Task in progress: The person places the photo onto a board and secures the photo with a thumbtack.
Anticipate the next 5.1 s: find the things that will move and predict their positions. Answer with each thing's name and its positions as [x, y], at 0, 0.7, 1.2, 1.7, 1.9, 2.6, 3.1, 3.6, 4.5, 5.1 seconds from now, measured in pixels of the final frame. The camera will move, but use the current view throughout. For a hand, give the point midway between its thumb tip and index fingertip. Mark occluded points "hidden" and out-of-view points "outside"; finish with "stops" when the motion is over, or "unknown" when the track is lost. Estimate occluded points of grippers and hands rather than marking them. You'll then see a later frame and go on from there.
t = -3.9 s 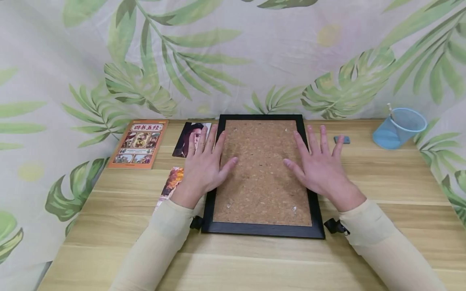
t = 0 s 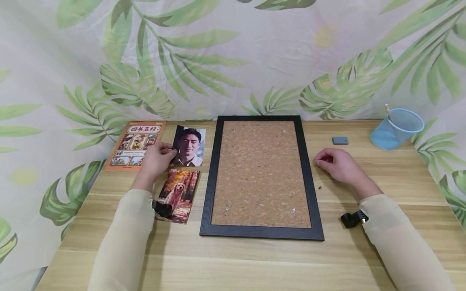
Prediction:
portrait photo of a man: [188, 146] [199, 142] [225, 144] [244, 141] [251, 141] [258, 140] stops
small metal thumbtack: hidden hidden hidden hidden hidden [301, 156] [286, 142] [274, 133] hidden hidden
left hand: [168, 148] [177, 142] [202, 144] [224, 142] [230, 142] [240, 144] stops
right hand: [305, 161] [306, 159] [304, 158] [302, 159] [301, 160] [294, 156] [277, 143] [265, 134] [250, 124] [251, 126]

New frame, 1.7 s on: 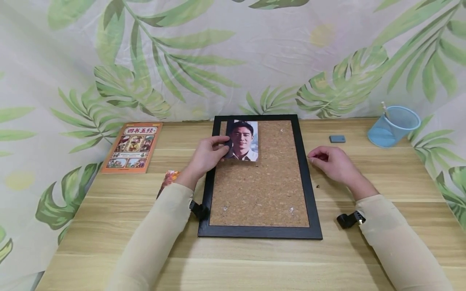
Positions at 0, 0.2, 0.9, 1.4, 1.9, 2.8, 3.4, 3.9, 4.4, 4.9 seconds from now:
portrait photo of a man: [241, 141] [248, 141] [255, 140] stops
small metal thumbtack: hidden hidden [298, 155] [283, 141] [271, 132] hidden hidden hidden hidden [255, 124]
left hand: [221, 143] [227, 143] [237, 144] [237, 145] [237, 146] [237, 145] [237, 146] [237, 147] [238, 149] [231, 141]
right hand: [300, 158] [299, 159] [291, 156] [274, 143] [262, 134] [247, 124] [248, 126] [248, 124] [249, 128] [251, 127]

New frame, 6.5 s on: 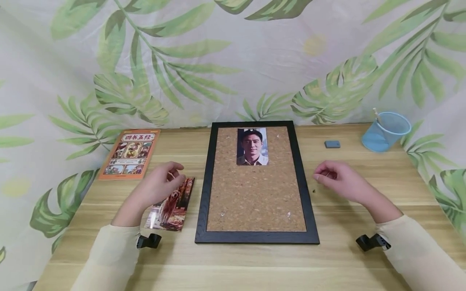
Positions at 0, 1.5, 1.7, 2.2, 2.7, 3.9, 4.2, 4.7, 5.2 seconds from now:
photo of a golden retriever: [171, 204] [168, 201] [168, 201] [170, 197] [192, 192] [237, 189] [247, 190] [251, 192] [256, 192]
small metal thumbtack: [314, 191] hidden hidden hidden hidden [307, 187] [305, 186] [300, 185] [294, 184]
left hand: [177, 172] [162, 187] [159, 185] [154, 179] [172, 177] [217, 177] [226, 178] [232, 180] [236, 181]
right hand: [305, 176] [304, 190] [304, 189] [305, 189] [306, 188] [300, 188] [298, 188] unknown

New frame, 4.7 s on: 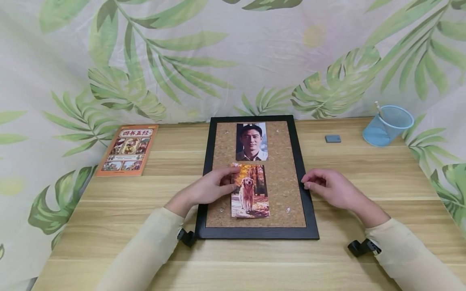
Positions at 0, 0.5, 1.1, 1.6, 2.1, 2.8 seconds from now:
small metal thumbtack: [300, 181] [294, 180] [272, 173] [257, 167] hidden hidden

